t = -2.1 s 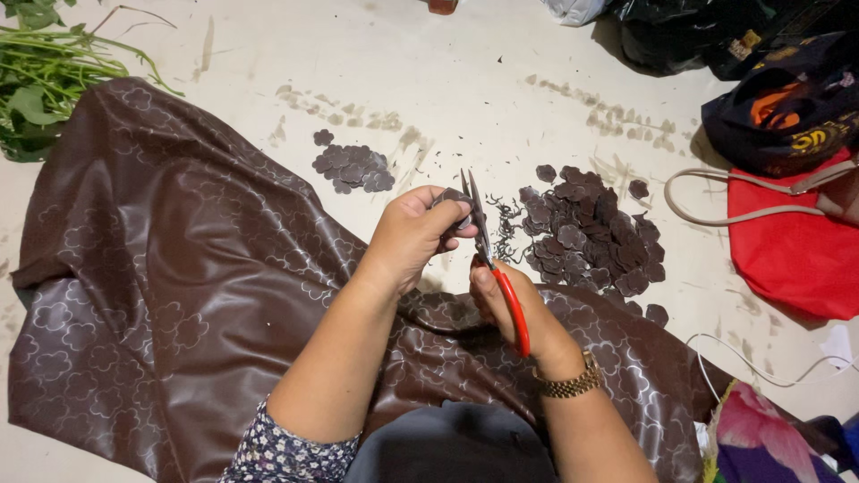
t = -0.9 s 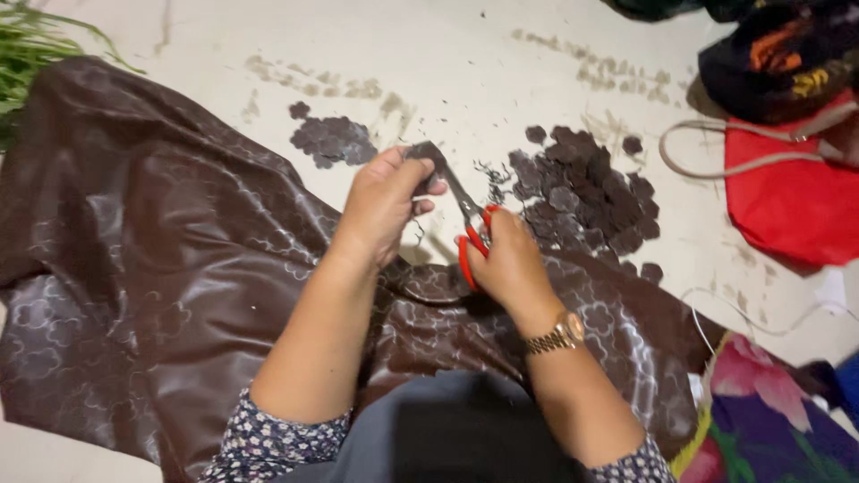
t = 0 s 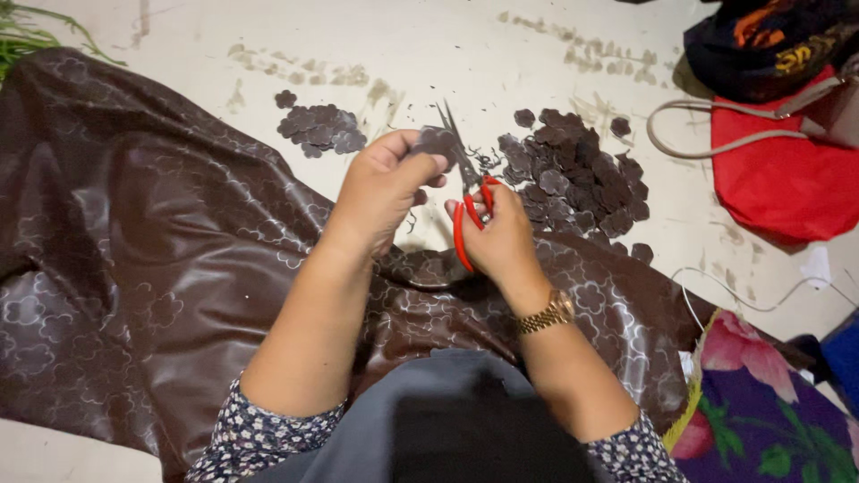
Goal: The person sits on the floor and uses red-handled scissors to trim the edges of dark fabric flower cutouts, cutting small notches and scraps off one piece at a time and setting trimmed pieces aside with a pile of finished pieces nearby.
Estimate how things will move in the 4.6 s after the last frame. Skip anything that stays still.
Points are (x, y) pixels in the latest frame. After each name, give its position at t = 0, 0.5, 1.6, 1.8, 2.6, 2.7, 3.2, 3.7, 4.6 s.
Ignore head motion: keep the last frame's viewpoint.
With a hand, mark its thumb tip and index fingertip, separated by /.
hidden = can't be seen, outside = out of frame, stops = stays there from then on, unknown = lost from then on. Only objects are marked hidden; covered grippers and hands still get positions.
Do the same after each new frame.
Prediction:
red-handled scissors: (470, 184) (472, 203) (471, 208) stops
right hand: (452, 208)/(480, 198) (472, 221)/(450, 229) (468, 222)/(451, 238) (468, 224)/(449, 236) (470, 226)/(462, 250) stops

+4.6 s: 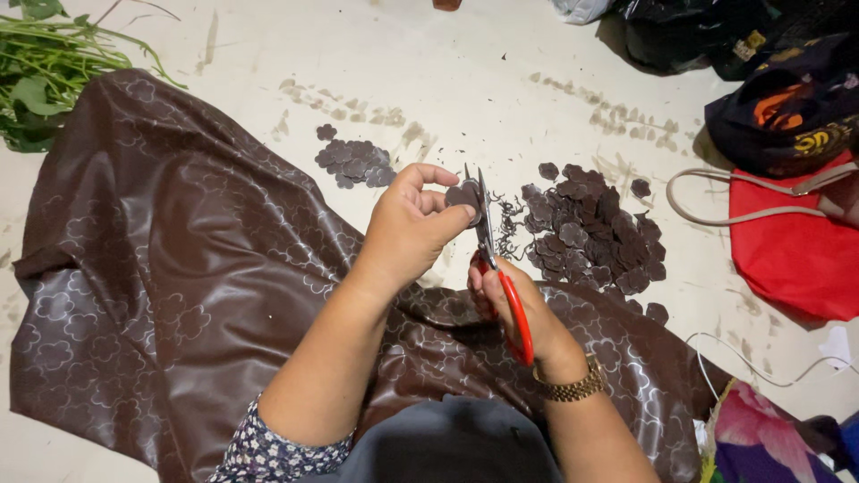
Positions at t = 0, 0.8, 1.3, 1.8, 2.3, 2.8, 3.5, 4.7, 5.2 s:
dark brown fabric flower cutout: (464, 201) (472, 207) (474, 210) (475, 211) (485, 221) (482, 219) (488, 213) (468, 210) (459, 214)
left hand: (470, 210)/(456, 183) (472, 212)/(466, 206) (477, 216)/(474, 210) (477, 215)/(477, 208) (485, 221)/(480, 233) (481, 218)/(478, 228) (487, 210)/(487, 210) (470, 208)/(472, 205) (463, 206)/(462, 216)
right hand: (487, 272)/(477, 291) (488, 277)/(469, 289) (494, 275)/(467, 284) (495, 272)/(472, 288) (506, 281)/(468, 281) (507, 281)/(470, 288) (498, 259)/(477, 279) (486, 263)/(475, 289) (478, 273)/(465, 291)

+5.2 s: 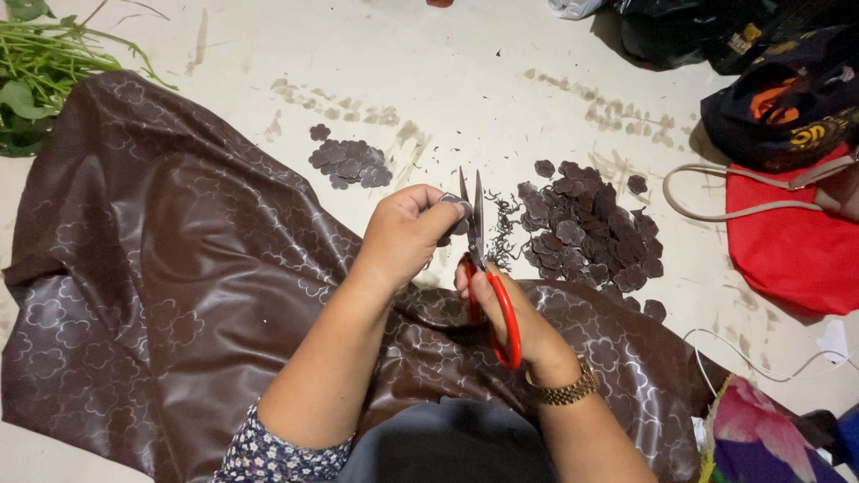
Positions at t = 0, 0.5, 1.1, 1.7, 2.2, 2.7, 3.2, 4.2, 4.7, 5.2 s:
dark brown fabric flower cutout: (456, 215) (456, 215) (452, 212) (461, 198) (458, 199) (460, 195) (455, 187) (459, 189) (458, 204) (458, 205)
left hand: (460, 207)/(459, 217) (460, 208)/(457, 217) (455, 205)/(455, 215) (472, 204)/(480, 203) (467, 209)/(475, 207) (467, 204)/(473, 206) (458, 197)/(462, 206) (462, 198)/(464, 210) (463, 210)/(462, 219) (460, 209)/(461, 219)

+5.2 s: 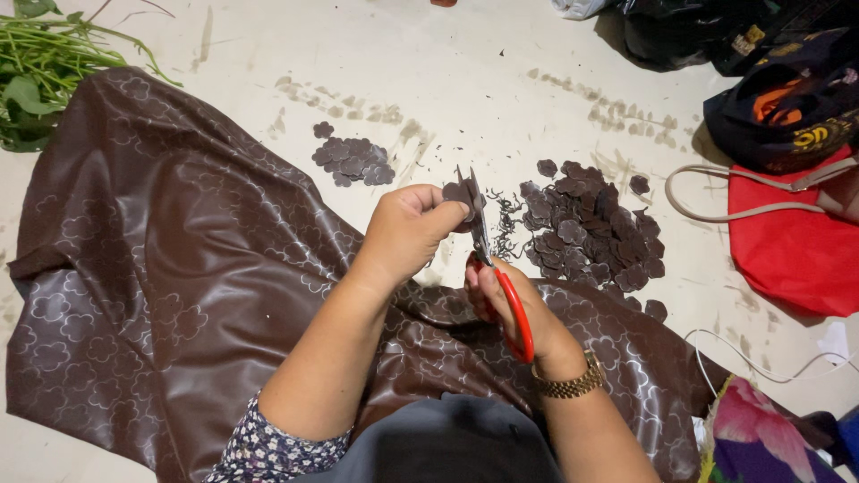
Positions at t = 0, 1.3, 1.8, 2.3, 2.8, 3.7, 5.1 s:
dark brown fabric flower cutout: (460, 204) (466, 207) (473, 211) (470, 211) (470, 211) (480, 217) (467, 211)
left hand: (462, 207)/(464, 217) (469, 214)/(467, 211) (477, 217)/(479, 213) (471, 212)/(473, 219) (472, 213)/(473, 219) (476, 212)/(478, 216) (464, 203)/(467, 210)

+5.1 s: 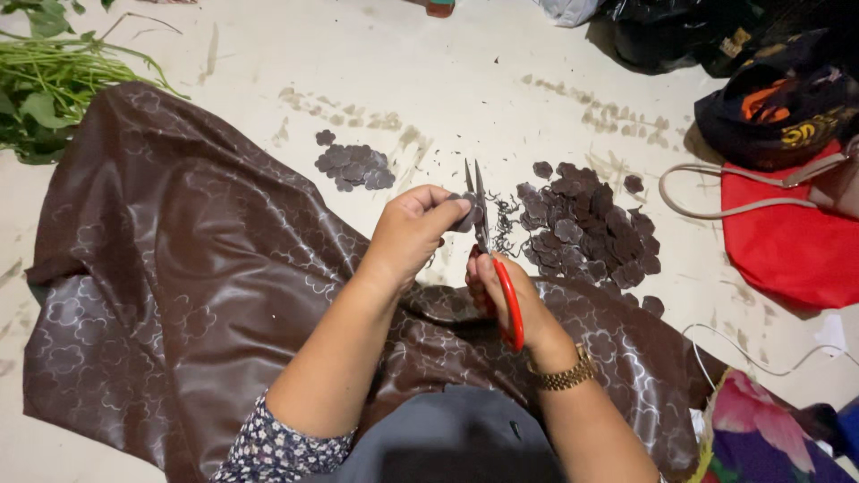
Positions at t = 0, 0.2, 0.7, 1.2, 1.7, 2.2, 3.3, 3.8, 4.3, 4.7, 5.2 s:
red-handled scissors: (485, 247) (482, 248) (478, 254) (476, 255) (475, 254) (475, 255) (517, 239) (584, 239) (666, 256) (646, 269) (625, 255)
dark brown fabric flower cutout: (464, 212) (461, 212) (451, 220) (443, 213) (442, 211) (443, 214) (449, 208) (418, 214) hidden hidden hidden
left hand: (462, 204)/(465, 211) (460, 201)/(466, 206) (451, 205)/(455, 210) (449, 201)/(451, 210) (448, 202)/(449, 209) (451, 208)/(452, 212) (430, 206)/(455, 197) (418, 212)/(427, 211) (468, 216)/(456, 196) (546, 245)/(556, 234) (542, 226)/(544, 229)
right hand: (482, 255)/(476, 282) (479, 258)/(474, 284) (472, 263)/(476, 292) (470, 268)/(479, 296) (467, 267)/(477, 295) (473, 266)/(472, 292) (500, 241)/(497, 272) (567, 238)/(561, 268) (661, 242)/(636, 264) (630, 250)/(617, 269) (601, 241)/(592, 262)

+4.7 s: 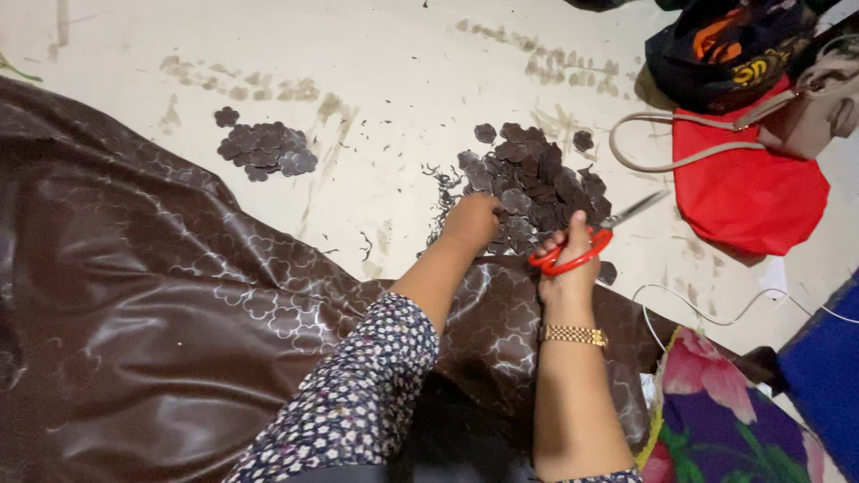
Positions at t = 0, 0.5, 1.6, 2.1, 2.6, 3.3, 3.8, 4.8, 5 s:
red-handled scissors: (600, 228) (579, 216) (504, 184) (547, 132) (558, 171) (560, 177) (551, 176) (439, 225) (436, 224)
dark brown fabric flower cutout: hidden hidden (436, 203) (431, 166) (439, 209) (449, 200) (446, 191) (401, 148) (410, 153)
left hand: (499, 212)/(509, 199) (494, 192)/(496, 195) (437, 212)/(438, 209) (393, 154)/(424, 151) (415, 222)/(424, 206) (427, 208)/(431, 193) (409, 193)/(428, 190) (395, 164)/(379, 143) (407, 168)/(383, 138)
right hand: (584, 209)/(572, 231) (554, 203)/(547, 226) (454, 207)/(466, 204) (466, 150)/(485, 155) (471, 202)/(494, 198) (485, 203)/(499, 205) (478, 200)/(499, 200) (437, 253)/(417, 251) (434, 253)/(415, 253)

